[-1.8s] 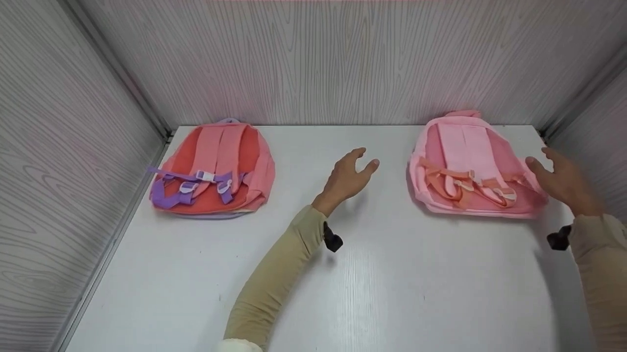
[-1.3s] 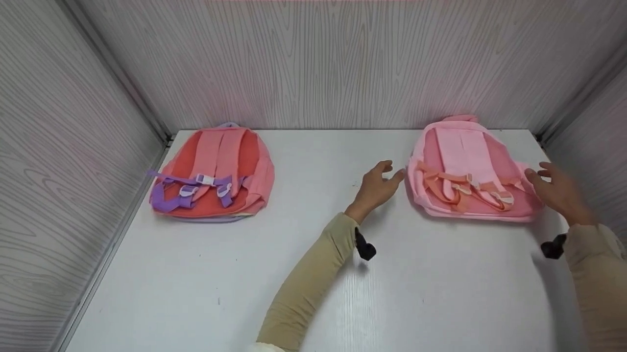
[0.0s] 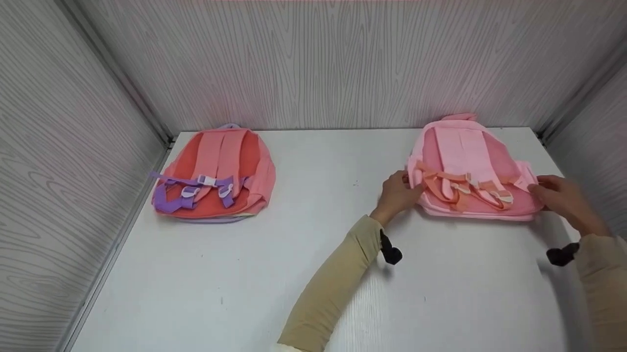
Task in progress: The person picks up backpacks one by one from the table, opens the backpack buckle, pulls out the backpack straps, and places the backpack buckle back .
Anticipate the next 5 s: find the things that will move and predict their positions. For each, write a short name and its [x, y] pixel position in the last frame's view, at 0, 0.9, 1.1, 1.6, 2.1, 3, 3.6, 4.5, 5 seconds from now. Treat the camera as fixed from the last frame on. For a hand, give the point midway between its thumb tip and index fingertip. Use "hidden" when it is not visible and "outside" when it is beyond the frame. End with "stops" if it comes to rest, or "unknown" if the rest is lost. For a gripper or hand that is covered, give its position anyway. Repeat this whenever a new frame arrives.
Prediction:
light pink backpack with orange straps: [470, 171] [443, 174] [436, 174] [424, 174] [412, 177] [389, 180] [376, 183] [357, 192] [352, 195]
left hand: [414, 174] [388, 180] [382, 180] [371, 180] [358, 183] [334, 191] [320, 196] [299, 206] [293, 207]
right hand: [529, 177] [498, 181] [492, 181] [479, 181] [467, 185] [442, 191] [426, 196] [407, 208] [404, 209]

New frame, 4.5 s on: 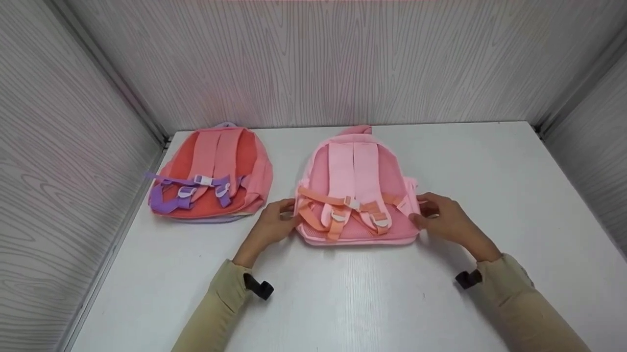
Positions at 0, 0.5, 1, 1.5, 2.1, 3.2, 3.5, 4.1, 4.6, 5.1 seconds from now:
left hand: [297, 205] [291, 205] [290, 189] [314, 185] [337, 192] [341, 198] stops
right hand: [405, 204] [402, 206] [399, 192] [377, 189] [353, 198] [344, 203] [345, 202] stops

